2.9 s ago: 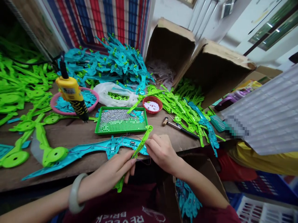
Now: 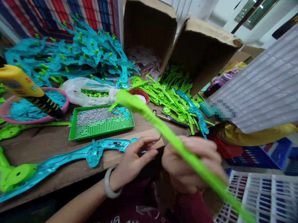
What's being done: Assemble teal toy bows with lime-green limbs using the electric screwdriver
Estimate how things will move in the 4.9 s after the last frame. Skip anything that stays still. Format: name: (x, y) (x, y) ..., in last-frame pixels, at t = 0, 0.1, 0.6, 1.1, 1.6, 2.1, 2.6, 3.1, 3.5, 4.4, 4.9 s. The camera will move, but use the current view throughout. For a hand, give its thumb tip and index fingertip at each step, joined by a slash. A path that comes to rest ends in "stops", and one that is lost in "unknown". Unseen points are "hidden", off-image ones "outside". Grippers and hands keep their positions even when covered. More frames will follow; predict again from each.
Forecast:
lime-green bow limb half: (179, 147) (173, 120) (146, 137) (143, 142) (143, 142) (142, 143) (143, 140) stops
thin red and blue wire: hidden (153, 133) (139, 139) (135, 147) (134, 146) (135, 146) (133, 145) (134, 146) (134, 146) (135, 144) (136, 144)
left hand: (150, 147)/(150, 137) (139, 144)/(140, 144) (127, 146)/(127, 146) (122, 158)/(127, 154) (124, 153)/(128, 154) (126, 154)/(130, 153) (124, 151)/(128, 152) (119, 157)/(132, 152) (121, 152)/(127, 155) (124, 156)/(133, 153) (126, 155)/(133, 154)
right hand: (182, 134)/(174, 124) (182, 122)/(177, 119) (153, 121)/(155, 124) (148, 135)/(149, 132) (140, 144)/(142, 146) (138, 143)/(140, 145) (141, 146)/(136, 144) (142, 147)/(136, 145) stops

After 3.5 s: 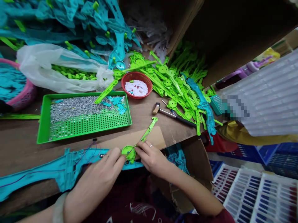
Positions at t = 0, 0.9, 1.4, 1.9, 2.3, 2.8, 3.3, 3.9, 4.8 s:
thin red and blue wire: (130, 151) (132, 148) (133, 148) (132, 148) (131, 148) (123, 154) (122, 154) (116, 152) hidden
left hand: (113, 163)/(122, 162) (118, 166)/(129, 158) (119, 165)/(128, 160) (121, 162)/(130, 158) (120, 161)/(127, 160) (113, 154)/(114, 156) (109, 160)/(116, 158) (101, 162)/(104, 160) unknown
right hand: (140, 154)/(133, 150) (138, 155)/(134, 150) (139, 155)/(133, 149) (139, 154)/(134, 149) (138, 156)/(132, 149) (133, 159)/(129, 153) (130, 160)/(124, 155) (130, 160)/(123, 154) (166, 45)/(166, 47)

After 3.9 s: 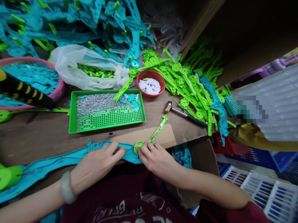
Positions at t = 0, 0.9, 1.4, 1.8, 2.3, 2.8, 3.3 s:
translucent plastic blade insert: hidden hidden (192, 27) (182, 139) (177, 130) (156, 136) (154, 137)
right hand: (145, 155)/(138, 150) (182, 45)/(182, 47) (199, 14)/(202, 16) (184, 150)/(184, 141) (181, 141)/(182, 142) (151, 139)/(153, 138) (148, 142)/(158, 130)

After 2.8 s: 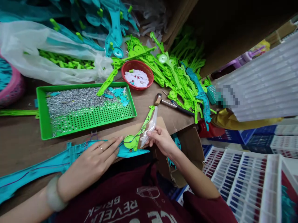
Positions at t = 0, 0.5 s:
right hand: (145, 132)/(146, 131) (142, 135)/(151, 123)

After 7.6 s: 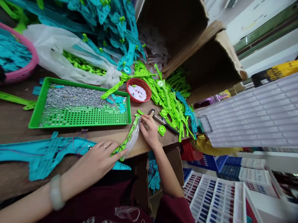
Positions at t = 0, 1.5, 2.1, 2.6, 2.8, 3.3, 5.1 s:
translucent plastic blade insert: (133, 138) (132, 142) (133, 141) (132, 141) (131, 141) (132, 141) (130, 145)
left hand: (112, 155)/(129, 149) (113, 156)/(129, 148) (112, 158)/(130, 146) (112, 162)/(125, 152) (114, 162)/(126, 152) (117, 161)/(127, 151) (117, 156)/(117, 161)
right hand: (141, 123)/(138, 118) (136, 132)/(138, 122) (138, 133)/(135, 123) (136, 133)/(137, 123) (132, 135)/(134, 123) (132, 135)/(134, 125) (135, 140)/(127, 144)

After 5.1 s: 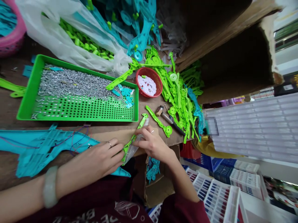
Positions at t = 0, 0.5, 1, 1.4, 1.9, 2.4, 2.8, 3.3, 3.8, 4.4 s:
lime-green bow limb half: (133, 139) (134, 139) (132, 139) (132, 139) (132, 139) (133, 138) (133, 138) (134, 142) (130, 151) (130, 151)
lime-green bow limb cover half: (159, 122) (159, 122) (159, 122) (159, 122) (159, 122) (159, 122) (156, 120) (183, 133) (161, 136) (123, 140)
left hand: (120, 159)/(119, 164) (121, 160)/(120, 161) (118, 160)/(122, 159) (119, 160)/(126, 155) (120, 159)/(125, 154) (121, 158)/(125, 155) (120, 160)/(124, 156) (125, 174)/(136, 155) (139, 203)/(151, 200) (122, 170)/(116, 172)
right hand: (140, 141)/(132, 145) (141, 141)/(133, 145) (140, 143)/(130, 147) (137, 144)/(130, 146) (140, 139)/(146, 125) (139, 137)/(142, 126) (154, 129)/(152, 124) (179, 145)/(180, 133) unknown

